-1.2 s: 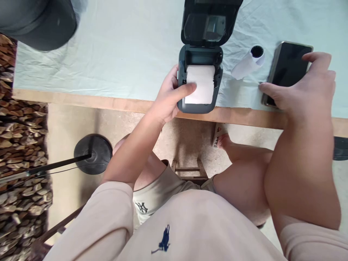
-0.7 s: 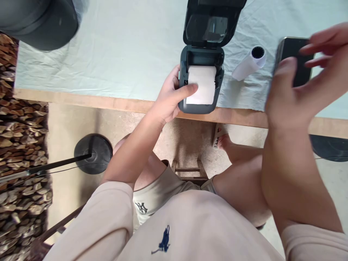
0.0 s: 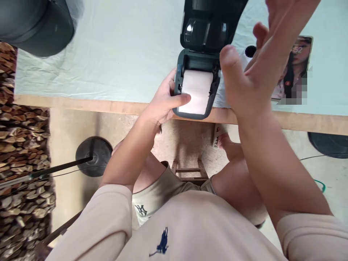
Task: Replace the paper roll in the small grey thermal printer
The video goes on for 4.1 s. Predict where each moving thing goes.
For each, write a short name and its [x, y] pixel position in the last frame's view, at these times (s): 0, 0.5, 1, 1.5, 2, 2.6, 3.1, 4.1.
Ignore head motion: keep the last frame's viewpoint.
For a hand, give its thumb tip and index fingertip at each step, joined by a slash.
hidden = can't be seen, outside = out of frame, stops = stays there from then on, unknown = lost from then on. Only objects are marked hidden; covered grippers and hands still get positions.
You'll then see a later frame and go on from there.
small grey thermal printer: [197, 84] [187, 82] [190, 83] [197, 84] [199, 88] [192, 81] [193, 81] [196, 84]
white paper roll: [197, 88] [182, 104] [188, 100] [197, 79] [201, 90] [322, 29] [278, 52] [273, 53]
white paper roll with black core: [246, 58] [246, 58] [246, 58] [246, 58] [246, 58] [246, 58] [246, 58] [204, 78]
left hand: [194, 90]/[192, 73] [160, 61]/[184, 72] [163, 48]/[192, 54] [173, 54]/[198, 61] [193, 68]/[202, 73] [166, 56]/[192, 67] [165, 60]/[195, 64] [183, 64]/[191, 70]
right hand: [232, 65]/outside [198, 86]/[197, 48] unknown

